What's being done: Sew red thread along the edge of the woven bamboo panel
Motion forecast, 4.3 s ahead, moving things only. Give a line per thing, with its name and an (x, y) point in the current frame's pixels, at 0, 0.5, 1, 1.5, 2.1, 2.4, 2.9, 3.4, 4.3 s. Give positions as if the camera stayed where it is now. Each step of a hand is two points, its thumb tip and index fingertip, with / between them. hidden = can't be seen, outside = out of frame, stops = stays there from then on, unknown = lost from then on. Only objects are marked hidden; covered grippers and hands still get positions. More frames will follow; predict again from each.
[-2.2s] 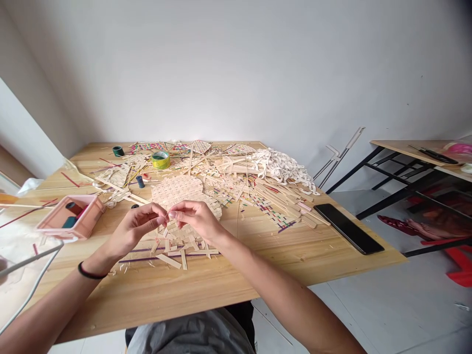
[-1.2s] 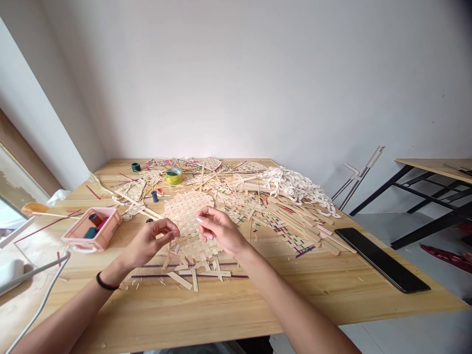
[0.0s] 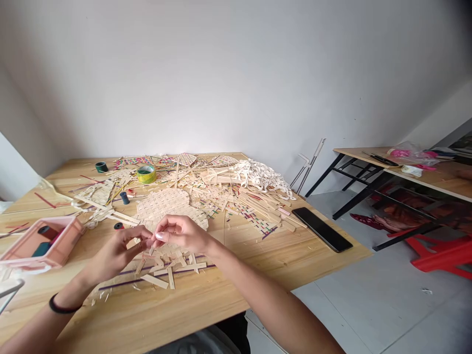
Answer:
white-handled scissors: hidden hidden hidden hidden hidden hidden (199, 225) (204, 211) (177, 231)
round woven bamboo panel: (166, 206) (166, 206) (166, 206) (166, 206) (166, 206) (166, 206) (163, 221) (169, 218) (172, 213)
red thread: (153, 239) (154, 239) (157, 242) (142, 242) (148, 250) (151, 251) (151, 250) (145, 241) (134, 222)
left hand: (153, 241)/(156, 245) (153, 242)/(154, 248) (155, 249)/(155, 254) (141, 234)/(140, 242) (149, 245)/(145, 254) (150, 248)/(148, 259) (149, 246)/(147, 256) (142, 236)/(142, 243) (128, 218)/(130, 222)
right hand: (156, 239)/(158, 236) (158, 236)/(160, 235) (155, 237)/(156, 237) (187, 207)/(186, 208) (201, 209)/(195, 210) (209, 222)/(206, 223) (199, 229)/(196, 219) (206, 218)/(200, 209) (162, 235)/(175, 242)

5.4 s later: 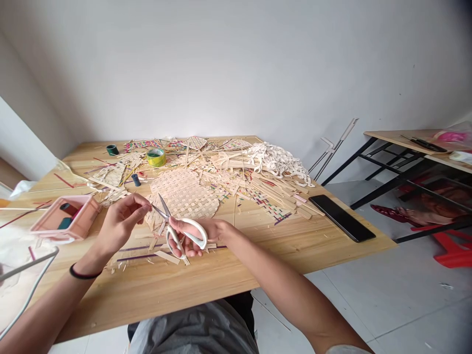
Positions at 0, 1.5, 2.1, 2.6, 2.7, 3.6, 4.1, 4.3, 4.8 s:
white-handled scissors: (176, 226) (173, 226) (173, 226) (173, 226) (174, 226) (231, 186) stops
red thread: (151, 207) (154, 211) (154, 211) (153, 211) (154, 211) (154, 214) (158, 215) (163, 215) (166, 217)
left hand: (151, 205)/(148, 211) (156, 211)/(153, 217) (156, 211)/(153, 217) (156, 211)/(154, 215) (155, 211)/(153, 214) (156, 212)/(152, 218) (155, 213)/(155, 218) (160, 215)/(162, 220) (163, 220)/(164, 226)
right hand: (167, 216)/(178, 253) (158, 232)/(172, 245) (158, 229)/(173, 244) (162, 223)/(174, 245) (162, 222)/(174, 245) (232, 189)/(235, 190) (177, 203)/(175, 200) (164, 218)/(162, 213) (164, 218)/(166, 217)

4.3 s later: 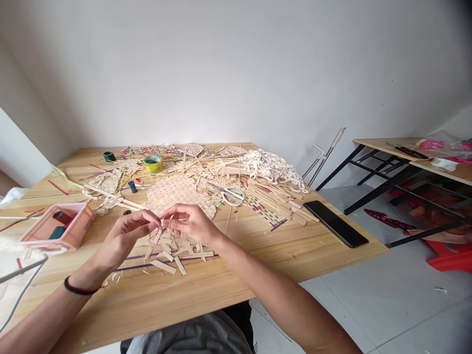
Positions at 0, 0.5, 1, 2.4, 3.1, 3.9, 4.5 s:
left hand: (157, 223)/(158, 229) (160, 228)/(161, 234) (154, 221)/(156, 221) (153, 216)/(153, 216) (161, 223)/(160, 224) stops
right hand: (160, 226)/(158, 221) (161, 227)/(163, 225) (162, 227)/(162, 216) (163, 221)/(165, 222) (165, 221)/(166, 226) stops

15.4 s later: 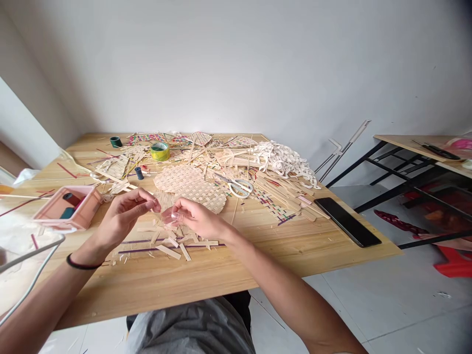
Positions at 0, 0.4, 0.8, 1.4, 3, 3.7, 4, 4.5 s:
red thread: (164, 209) (158, 209) (161, 203) (174, 221) (179, 180) (182, 178) (182, 177) (177, 173)
left hand: (156, 202)/(155, 207) (150, 201)/(149, 207) (141, 202)/(141, 209) (154, 240)/(148, 250) (137, 197)/(129, 207) (128, 194)/(122, 196) (124, 190)/(117, 192) (113, 182)/(108, 182)
right hand: (168, 216)/(172, 216) (167, 219)/(172, 217) (192, 186)/(194, 190) (199, 186)/(200, 189) (239, 159)/(243, 162) (257, 157)/(262, 160) stops

